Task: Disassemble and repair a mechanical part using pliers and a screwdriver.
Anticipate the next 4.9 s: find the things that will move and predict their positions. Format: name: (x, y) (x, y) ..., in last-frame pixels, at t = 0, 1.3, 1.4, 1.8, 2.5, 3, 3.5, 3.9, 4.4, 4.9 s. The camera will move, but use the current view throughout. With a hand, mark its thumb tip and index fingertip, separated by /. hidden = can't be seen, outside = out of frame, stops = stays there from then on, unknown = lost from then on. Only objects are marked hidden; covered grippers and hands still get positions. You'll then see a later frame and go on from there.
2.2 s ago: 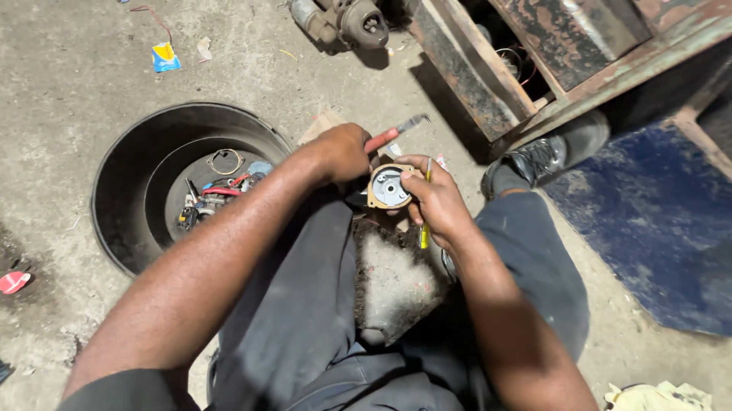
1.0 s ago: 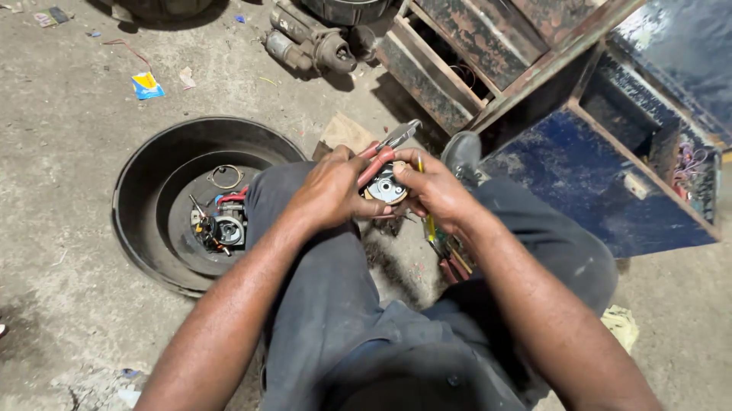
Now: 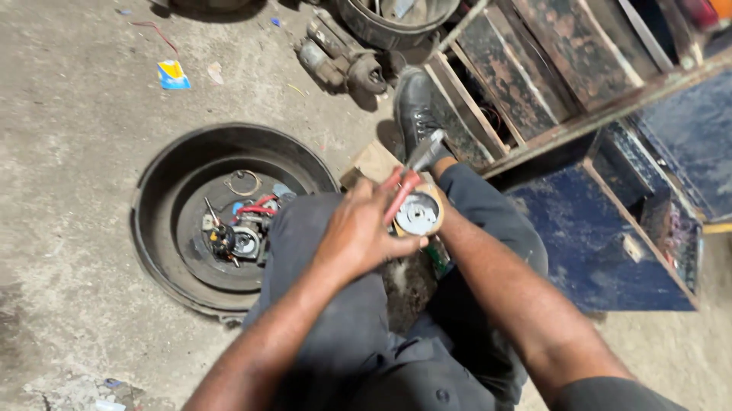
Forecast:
red-handled pliers: (411, 178) (396, 210) (398, 207) (411, 221) (419, 231) (381, 262) (384, 270) (387, 271) (386, 265) (388, 261)
yellow screwdriver: hidden (427, 250) (434, 239) (490, 229) (470, 260) (443, 243) (424, 246) (440, 237) (428, 235) (419, 245)
round metal part with tan gasket: (416, 213) (402, 236) (403, 235) (411, 247) (418, 259) (418, 246) (406, 247) stops
flat wooden board: (391, 190) (370, 204) stops
left hand: (422, 245)/(394, 172) (389, 262)/(378, 211) (389, 264)/(377, 212) (395, 276)/(391, 227) (402, 294)/(397, 240) (369, 311)/(361, 263) (378, 313)/(363, 272) (381, 318)/(362, 272) (379, 313)/(361, 268) (379, 304)/(362, 261)
right hand: (400, 199)/(393, 181) (386, 218)/(383, 227) (403, 213)/(402, 226) (472, 213)/(462, 212) (456, 268)/(453, 246) (429, 270)/(439, 217) (406, 270)/(407, 225) (417, 262)/(426, 220) (415, 267)/(418, 212) (403, 268)/(406, 226)

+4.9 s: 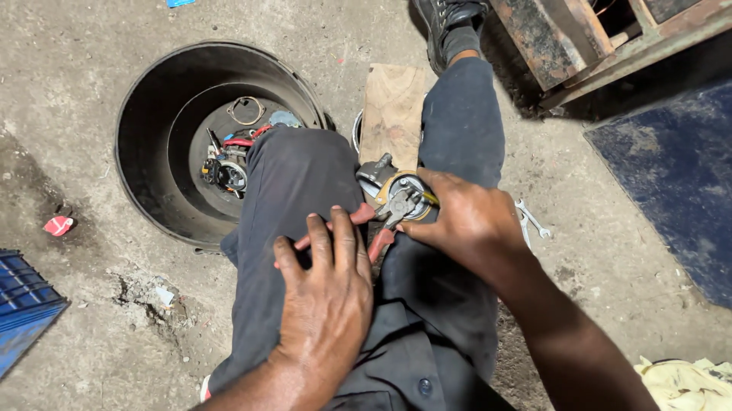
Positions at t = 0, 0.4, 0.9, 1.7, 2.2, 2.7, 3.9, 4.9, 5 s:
yellow screwdriver: (432, 200) (435, 205) (433, 208) (431, 205) (460, 182) (437, 166) stops
right hand: (403, 229)/(420, 173) (404, 234)/(430, 178) (402, 237)/(427, 182) (401, 240)/(425, 182) (437, 193)/(424, 180) (412, 192)/(409, 182) (411, 190)/(412, 179) stops

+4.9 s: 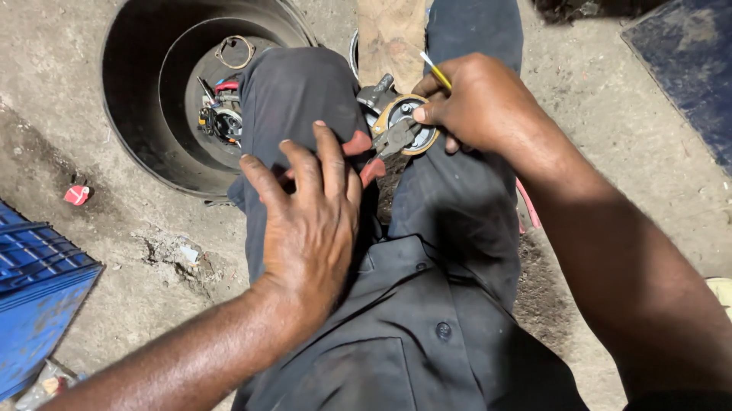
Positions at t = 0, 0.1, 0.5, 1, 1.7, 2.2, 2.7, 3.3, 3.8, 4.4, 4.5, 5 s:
yellow screwdriver: (443, 79) (445, 79) (439, 78) (441, 77) (443, 79) (446, 83) (521, 160) (466, 132) (458, 129) (424, 129) (423, 132) (444, 109)
left hand: (340, 206)/(331, 156) (343, 204)/(333, 147) (344, 197)/(333, 151) (331, 205)/(334, 154) (336, 205)/(342, 152) (327, 205)/(347, 150) (320, 209)/(356, 147) (321, 205)/(354, 145) (322, 206)/(358, 148) (322, 209)/(359, 147) (321, 208)/(364, 144) (332, 199)/(363, 144)
right hand: (417, 114)/(419, 95) (416, 112)/(415, 98) (411, 111)/(415, 97) (416, 111)/(418, 98) (418, 114)/(422, 101) (419, 116)/(427, 102) (512, 176)/(503, 140) (476, 147)/(476, 120) (471, 145)/(465, 114) (463, 119)/(436, 104) (460, 118)/(446, 113) (499, 96)/(452, 87)

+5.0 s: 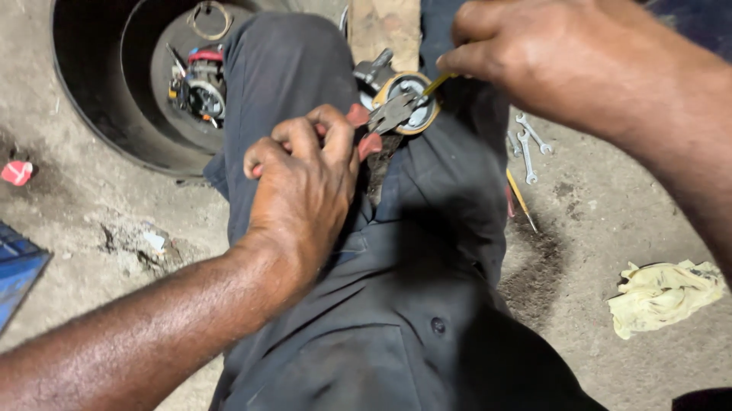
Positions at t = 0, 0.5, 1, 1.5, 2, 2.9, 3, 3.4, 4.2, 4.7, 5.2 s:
yellow screwdriver: (441, 80) (434, 104) (445, 95) (428, 98) (425, 107) (488, 86) (498, 81) (511, 90) (464, 92) stops
left hand: (319, 175)/(353, 117) (335, 173)/(332, 139) (326, 175)/(330, 139) (322, 176)/(330, 138) (323, 177)/(326, 141) (331, 176)/(329, 139) (333, 176)/(328, 141) (328, 177)/(327, 143) (337, 176)/(338, 135) (325, 182)/(337, 135) (322, 186)/(333, 135)
right hand: (499, 67)/(451, 57) (471, 102)/(450, 93) (491, 83)/(463, 75) (467, 86)/(440, 78) (463, 100)/(449, 90) (490, 103)/(493, 73) (503, 93)/(521, 57) (513, 102)/(539, 54) (470, 103)/(484, 52) (474, 100)/(490, 55) (471, 97)/(488, 52)

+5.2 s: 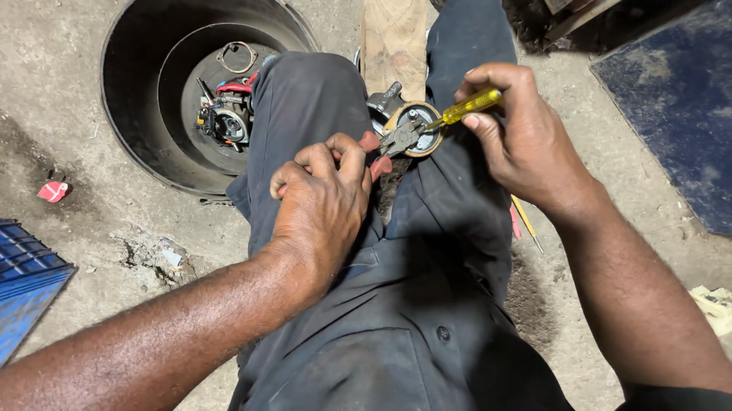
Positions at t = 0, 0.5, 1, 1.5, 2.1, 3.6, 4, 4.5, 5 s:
yellow screwdriver: (461, 110) (467, 109) (449, 117) (459, 130) (448, 114) (487, 142) (485, 131) (493, 139) (484, 141)
left hand: (331, 197)/(343, 151) (340, 192)/(345, 154) (335, 195)/(343, 155) (335, 195)/(351, 152) (341, 195)/(346, 157) (349, 190)/(361, 141) (346, 192)/(337, 160) (339, 187)/(331, 166) (321, 195)/(328, 166)
right hand: (466, 117)/(479, 78) (477, 109)/(492, 74) (450, 120)/(463, 93) (466, 126)/(484, 111) (441, 111)/(452, 87) (487, 145)/(506, 135) (484, 131)/(503, 117) (495, 139)/(515, 127) (486, 137)/(509, 127)

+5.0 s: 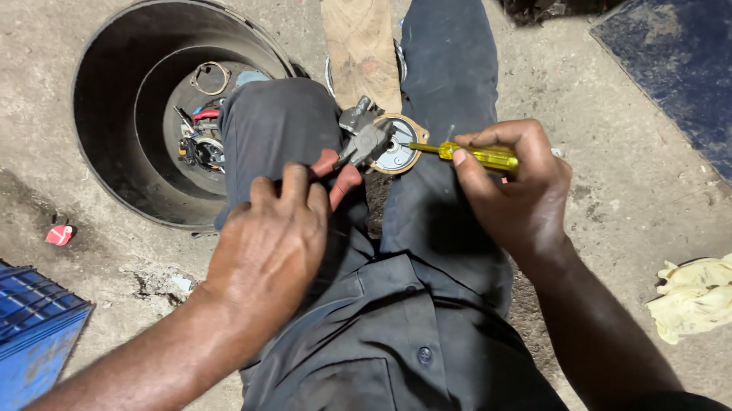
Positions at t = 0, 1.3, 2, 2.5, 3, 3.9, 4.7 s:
red-handled pliers: (340, 168) (412, 90) (359, 95) (337, 132) (329, 132) (327, 135) (322, 138)
yellow screwdriver: (461, 153) (473, 248) (456, 106) (460, 107) (461, 116) (449, 113) (437, 116)
round metal part with tan gasket: (393, 145) (403, 145) (420, 117) (422, 123) (420, 128) (408, 126) (401, 132)
left hand: (295, 228)/(299, 197) (373, 125)/(378, 105) (297, 164)/(333, 85) (283, 152)/(308, 103) (272, 156)/(300, 109) (274, 163)/(295, 118) (265, 163)/(270, 132)
right hand: (464, 148)/(486, 136) (470, 203)/(478, 170) (446, 114)/(427, 82) (439, 119)/(415, 93) (447, 126)/(410, 90) (430, 121)/(405, 89) (420, 126)/(391, 97)

